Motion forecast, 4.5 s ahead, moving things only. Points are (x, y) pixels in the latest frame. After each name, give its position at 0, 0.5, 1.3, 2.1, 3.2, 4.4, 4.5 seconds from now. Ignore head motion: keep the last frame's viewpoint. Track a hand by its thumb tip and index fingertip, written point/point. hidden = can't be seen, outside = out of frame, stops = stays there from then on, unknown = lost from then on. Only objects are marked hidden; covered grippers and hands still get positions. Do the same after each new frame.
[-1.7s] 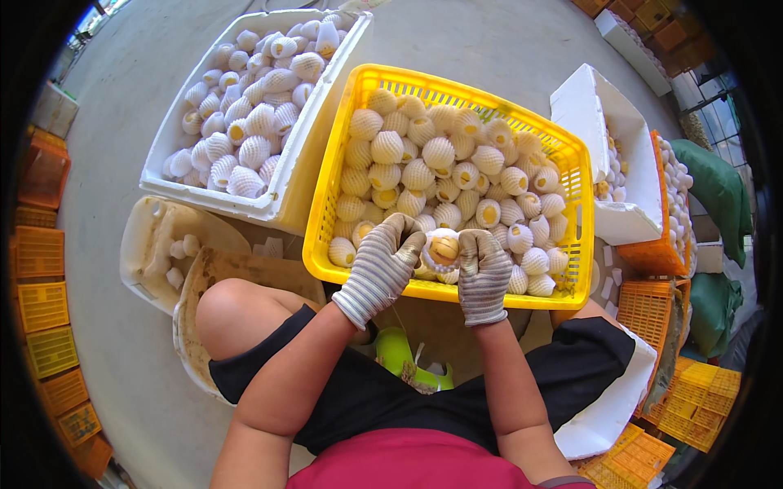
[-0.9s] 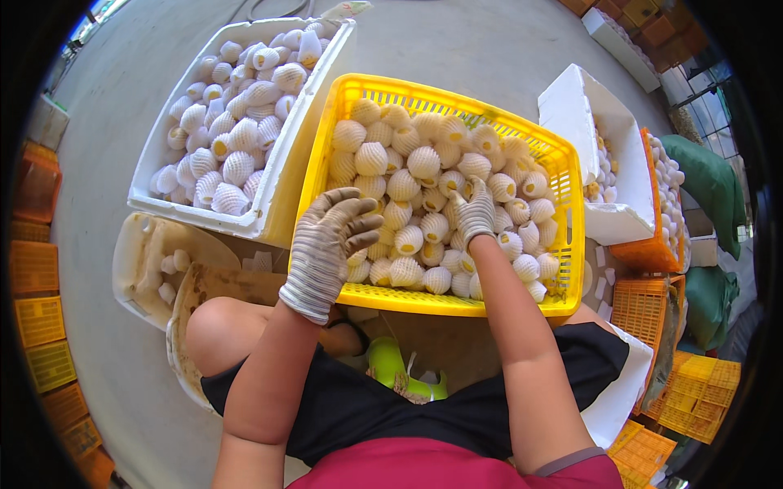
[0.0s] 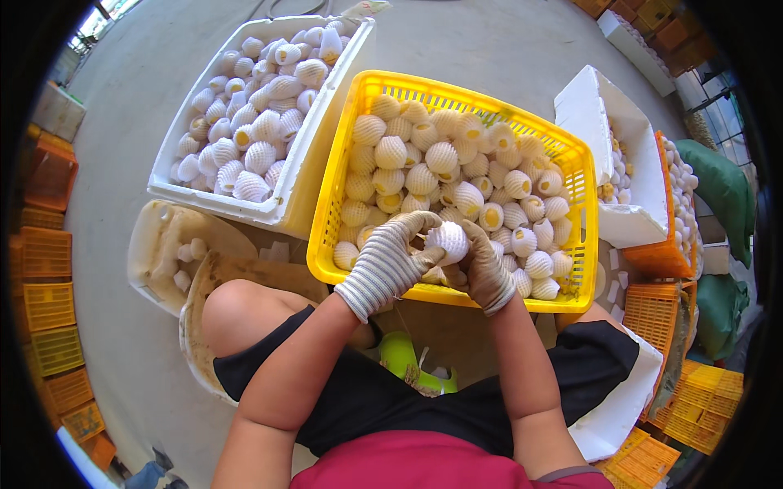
yellow fruit in white foam net: (447, 242) (439, 236) (426, 235) (226, 152) hidden hidden hidden
yellow fruit in white foam net: hidden hidden hidden hidden (441, 236) (187, 273) (196, 288)
left hand: (441, 247)/(437, 224) (418, 231)/(414, 237) (411, 217)/(410, 218) (246, 174)/(278, 167) (414, 231)/(406, 235) (165, 272)/(180, 271) (178, 285)/(190, 284)
right hand: (466, 224)/(436, 235) (458, 230)/(456, 225) (440, 235)/(443, 239) (462, 224)/(470, 191) (464, 232)/(464, 227) (514, 202)/(502, 204) (519, 203)/(504, 206)

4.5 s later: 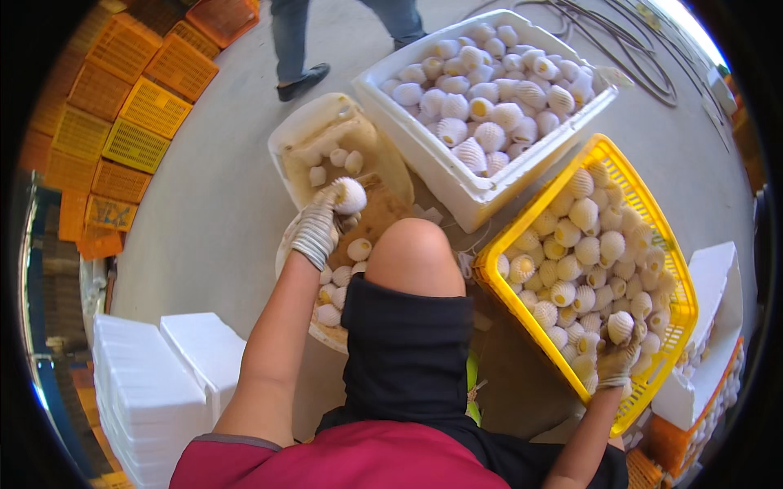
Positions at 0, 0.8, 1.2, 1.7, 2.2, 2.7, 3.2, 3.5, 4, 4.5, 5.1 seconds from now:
yellow fruit in white foam net: (620, 326) (593, 316) (586, 313) (580, 315) (576, 321) (573, 322) (576, 318) (574, 318) (584, 319) (569, 294) (575, 301)
left hand: (335, 181)/(342, 188) (586, 314)/(589, 270) (576, 310)/(573, 287) (562, 297)/(558, 289) (570, 308)/(570, 293) (566, 307)/(558, 307) (555, 297)/(547, 297) (556, 298)/(550, 300) (576, 296)/(571, 300) (577, 288)/(569, 288) (562, 270)/(560, 272)
right hand: (635, 321)/(622, 315) (628, 305)/(581, 307) (595, 320)/(599, 310) (597, 325)/(598, 326) (590, 325)/(591, 325) (580, 323)/(586, 325) (591, 326)/(597, 325) (588, 325)/(591, 325) (600, 322)/(594, 319) (595, 311)/(584, 293) (599, 297)/(587, 283)

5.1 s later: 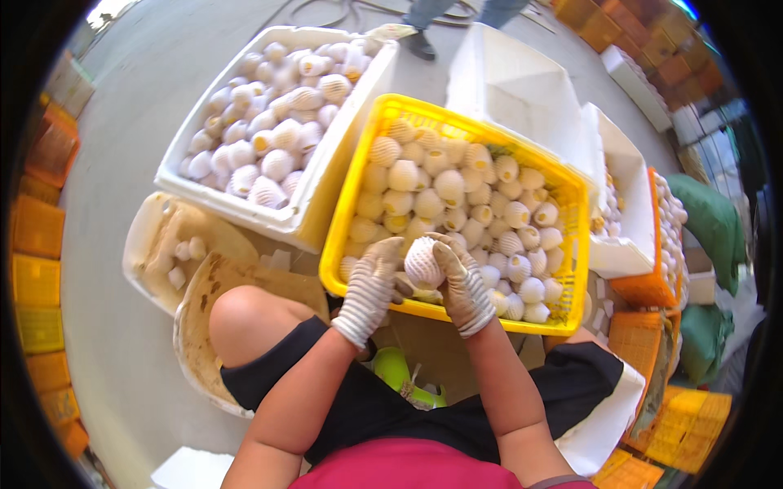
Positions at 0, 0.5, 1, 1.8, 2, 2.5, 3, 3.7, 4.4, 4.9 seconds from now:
yellow fruit in white foam net: (425, 263) (643, 278) (601, 289) (604, 281) (604, 280) (639, 232) (564, 137) (515, 44) stops
left hand: (396, 243)/(403, 242) (433, 291)/(425, 280) (401, 298)/(400, 285) (402, 296)/(396, 285) (403, 296)/(396, 286) (420, 298)/(418, 285) (448, 288)/(435, 285) (446, 292)/(432, 287) (446, 298)/(439, 294) (460, 288)/(449, 285)
right hand: (446, 244)/(432, 236) (618, 287)/(620, 286) (580, 310)/(591, 302) (572, 303)/(592, 293) (572, 303)/(592, 292) (601, 254)/(590, 254) (557, 147)/(558, 150) (508, 139)/(516, 134) (461, 108)/(483, 101) (486, 112)/(498, 101)

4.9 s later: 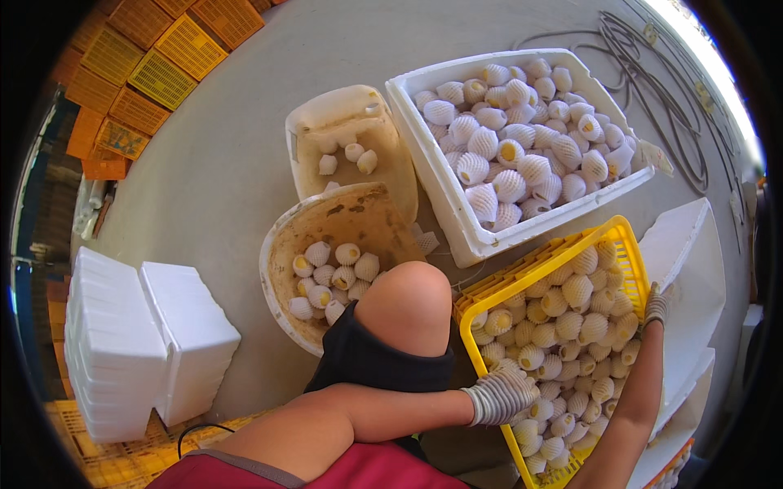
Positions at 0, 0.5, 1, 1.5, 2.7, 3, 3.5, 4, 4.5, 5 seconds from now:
empty white foam box: (683, 287) (683, 287) (683, 287) (678, 248) (671, 283) (671, 281) (675, 291) stops
stained white cut-down plastic bucket: (333, 263) (338, 270) (334, 264) (365, 251) (365, 251) (365, 251) (341, 271) (325, 273) (377, 93) (664, 178)
left hand: (529, 406)/(525, 397) (297, 254)/(259, 234) (280, 298)/(279, 298) (270, 305)/(268, 306) (295, 272)/(292, 272) (299, 276)/(296, 275) (292, 305)/(292, 302) (278, 301)/(282, 296) (232, 158)/(226, 163) (638, 125)/(627, 119)
right hand: (658, 285)/(672, 284) (628, 335)/(650, 328) (653, 297)/(668, 306) (658, 296)/(666, 288) (642, 286)/(648, 282) (643, 295)/(643, 298) (611, 376)/(627, 363) (592, 454)/(606, 445) (476, 416)/(507, 397) (480, 406)/(505, 389)

